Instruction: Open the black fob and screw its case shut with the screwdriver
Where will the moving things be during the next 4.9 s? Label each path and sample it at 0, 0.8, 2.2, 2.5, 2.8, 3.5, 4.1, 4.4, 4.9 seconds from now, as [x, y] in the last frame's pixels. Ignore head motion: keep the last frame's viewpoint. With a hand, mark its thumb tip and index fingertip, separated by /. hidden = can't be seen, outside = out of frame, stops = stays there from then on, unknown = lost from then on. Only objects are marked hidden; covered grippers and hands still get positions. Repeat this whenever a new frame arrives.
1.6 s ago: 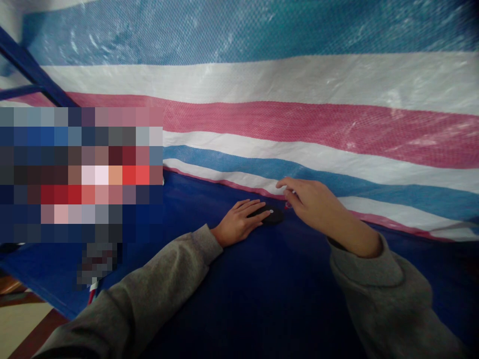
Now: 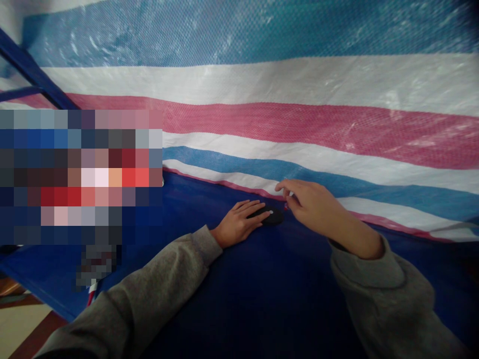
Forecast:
right hand: [289, 195]/[275, 189] [290, 194]/[276, 190] [289, 192]/[277, 191] [288, 192]/[276, 192] [289, 194]/[276, 192] [287, 192]/[276, 192] [285, 190]/[283, 184] [287, 191]/[282, 189] [283, 187]/[294, 193]

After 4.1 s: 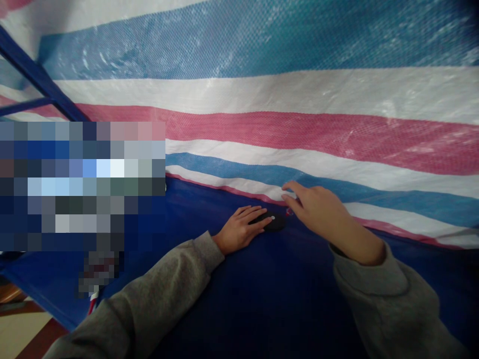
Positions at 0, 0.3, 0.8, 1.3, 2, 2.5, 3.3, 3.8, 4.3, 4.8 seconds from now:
right hand: [286, 196]/[285, 189] [288, 197]/[284, 195] [285, 192]/[296, 199] [278, 196]/[296, 206] [285, 198]/[295, 205] [284, 197]/[298, 206] [288, 201]/[296, 206] [288, 199]/[299, 206] [287, 202]/[296, 202] [294, 200]/[304, 206]

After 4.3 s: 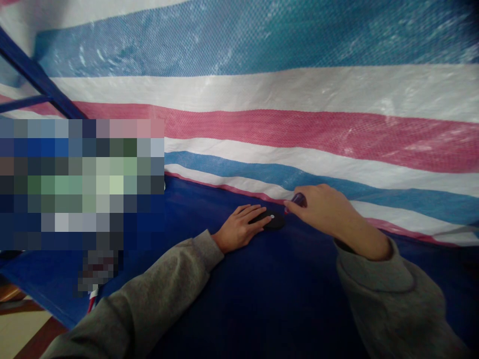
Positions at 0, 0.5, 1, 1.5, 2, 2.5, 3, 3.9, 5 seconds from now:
small red and purple screwdriver: [293, 204] [297, 205] [291, 237] [279, 249] [270, 249] stops
left hand: [262, 230]/[273, 219] [262, 230]/[272, 219] [257, 228]/[271, 214] [259, 227]/[268, 212] [260, 224]/[265, 213] [263, 229]/[268, 206] [262, 226]/[267, 211] [263, 228]/[264, 217] [266, 242]/[268, 212]
right hand: [286, 200]/[295, 201] [293, 198]/[303, 204] [291, 232]/[297, 235] [288, 250]/[285, 249] [280, 234]/[276, 225] [277, 228]/[276, 215] [277, 228]/[277, 218] [278, 228]/[276, 218] [273, 231]/[273, 213]

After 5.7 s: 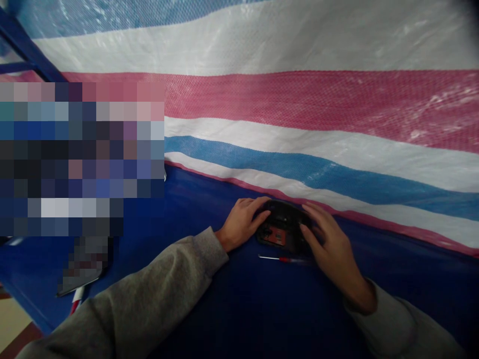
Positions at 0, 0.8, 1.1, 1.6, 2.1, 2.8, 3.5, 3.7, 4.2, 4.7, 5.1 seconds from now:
black mouse-shaped fob body: [278, 239] [286, 243] stops
small green and orange circuit board: [275, 236] [279, 235] [288, 224] [289, 223] [290, 224] [292, 226] stops
left hand: [269, 212]/[272, 200] [278, 236]/[284, 225] [280, 229]/[291, 215] [283, 234]/[291, 214] [277, 228]/[294, 219] [282, 234]/[293, 214] [280, 230]/[291, 211] [283, 234]/[293, 211] [284, 238]/[287, 219] [287, 241]/[290, 217] [283, 238]/[286, 221]
right hand: [302, 226]/[301, 206] [304, 228]/[297, 212] [295, 237]/[294, 216] [295, 231]/[296, 213] [296, 233]/[295, 215] [301, 231]/[298, 235] [297, 234]/[302, 213] [297, 234]/[302, 214] [300, 233]/[295, 225] [299, 236]/[297, 241] [300, 236]/[297, 245]

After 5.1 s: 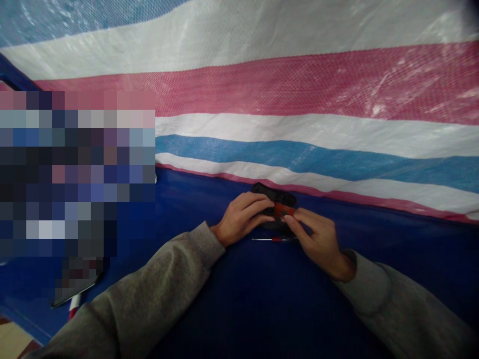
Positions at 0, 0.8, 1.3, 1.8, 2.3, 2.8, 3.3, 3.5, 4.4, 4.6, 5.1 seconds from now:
black curved top cover: [273, 193] [273, 193] [275, 198] [281, 196] [281, 205] [282, 211] hidden hidden hidden hidden hidden
small green and orange circuit board: [281, 210] [274, 217] [274, 219] [274, 219] hidden hidden hidden hidden hidden hidden hidden
left hand: [273, 221]/[275, 206] [271, 220]/[268, 209] [271, 221]/[267, 213] [270, 219]/[268, 207] [267, 213]/[273, 191] [276, 229]/[275, 193] [274, 234]/[273, 191] [272, 232]/[274, 192] stops
right hand: [288, 218]/[287, 227] [296, 210]/[288, 210] [291, 210]/[284, 205] [295, 207]/[295, 202] [300, 208]/[301, 206] [284, 222]/[286, 199] [281, 224]/[279, 202] [280, 224]/[277, 203] stops

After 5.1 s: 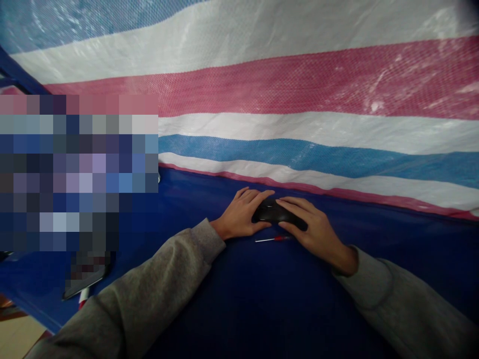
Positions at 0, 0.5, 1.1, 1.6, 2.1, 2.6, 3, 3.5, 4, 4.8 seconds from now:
black mouse-shaped fob body: [278, 213] [277, 214] [277, 214] [278, 214] [277, 215] [278, 215] [277, 214] [279, 207] [279, 209] [274, 205]
left hand: [273, 227]/[274, 193] [273, 227]/[274, 193] [272, 227]/[275, 195] [273, 226]/[274, 195] [273, 227]/[274, 195] [273, 227]/[274, 195] [272, 226]/[274, 195] [271, 211]/[267, 188] [273, 222]/[278, 204] [271, 216]/[274, 199]
right hand: [281, 221]/[276, 201] [281, 221]/[274, 203] [281, 220]/[275, 203] [281, 221]/[276, 202] [281, 220]/[276, 203] [281, 220]/[277, 203] [280, 220]/[274, 203] [288, 213]/[284, 196] [289, 208]/[284, 197] [302, 236]/[299, 235]

